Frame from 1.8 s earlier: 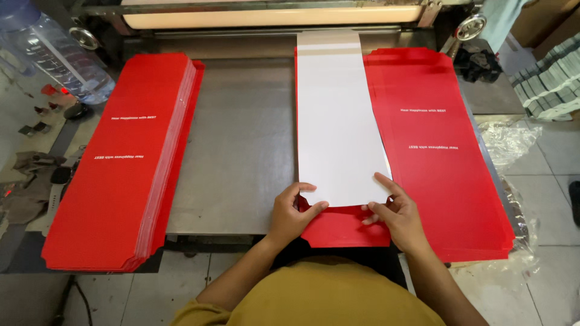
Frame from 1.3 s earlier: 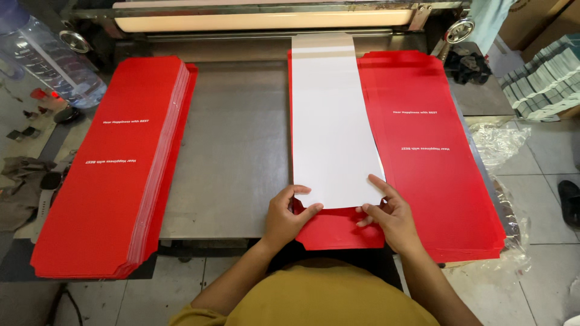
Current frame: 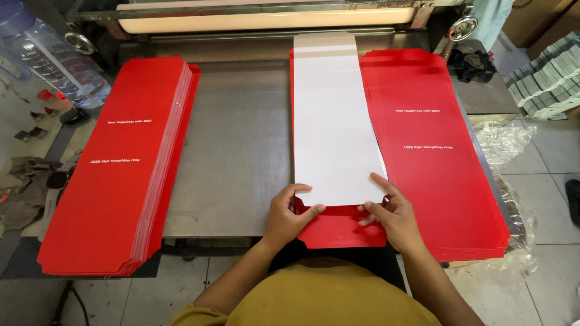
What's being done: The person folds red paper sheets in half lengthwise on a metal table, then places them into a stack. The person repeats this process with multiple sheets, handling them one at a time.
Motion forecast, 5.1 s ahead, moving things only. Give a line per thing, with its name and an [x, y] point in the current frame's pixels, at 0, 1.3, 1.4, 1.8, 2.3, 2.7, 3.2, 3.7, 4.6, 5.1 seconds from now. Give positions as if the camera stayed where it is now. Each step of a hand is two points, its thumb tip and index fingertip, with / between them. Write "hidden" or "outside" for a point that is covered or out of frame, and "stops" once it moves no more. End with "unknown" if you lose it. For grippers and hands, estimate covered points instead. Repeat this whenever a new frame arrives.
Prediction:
left hand: [324, 207]/[309, 191] [325, 206]/[311, 191] [325, 207]/[310, 191] [324, 207]/[311, 191] [325, 206]/[310, 190] [324, 204]/[310, 189] [319, 199]/[310, 183] [318, 196]/[310, 182] stops

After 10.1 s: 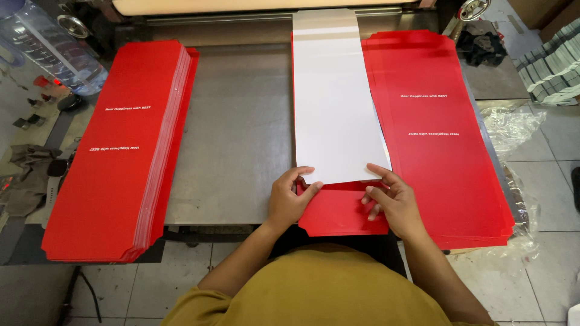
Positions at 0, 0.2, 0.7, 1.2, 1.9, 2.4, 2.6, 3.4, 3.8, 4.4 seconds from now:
white-backed paper sheet: [333, 99] [334, 98] [335, 98] [337, 98] [337, 97] [336, 96] [330, 45] stops
left hand: [321, 183]/[313, 171] [321, 184]/[312, 170] [322, 184]/[313, 169] [322, 183]/[313, 168] [322, 182]/[313, 167] [321, 182]/[313, 167] [321, 182]/[314, 166] [321, 182]/[314, 167] [319, 181]/[314, 166] [306, 173]/[308, 167]

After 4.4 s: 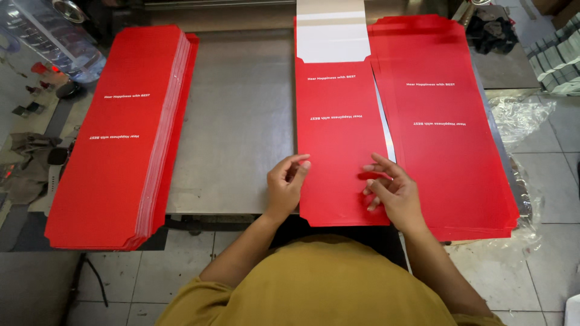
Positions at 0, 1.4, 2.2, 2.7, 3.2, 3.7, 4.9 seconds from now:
red printed paper sheet: [337, 105] [337, 105] [336, 112] [342, 110] [400, 113] [427, 113] [425, 117]
left hand: [309, 163]/[310, 157] [306, 166]/[304, 180] [304, 165]/[302, 179] [299, 163]/[301, 176] [304, 167]/[301, 178] [304, 167]/[301, 179] [298, 163]/[300, 175]
right hand: [371, 184]/[373, 156] [349, 224]/[353, 183] [354, 216]/[353, 206] [391, 205]/[364, 204] [478, 228]/[447, 207] [484, 228]/[455, 201] [341, 230]/[341, 194]

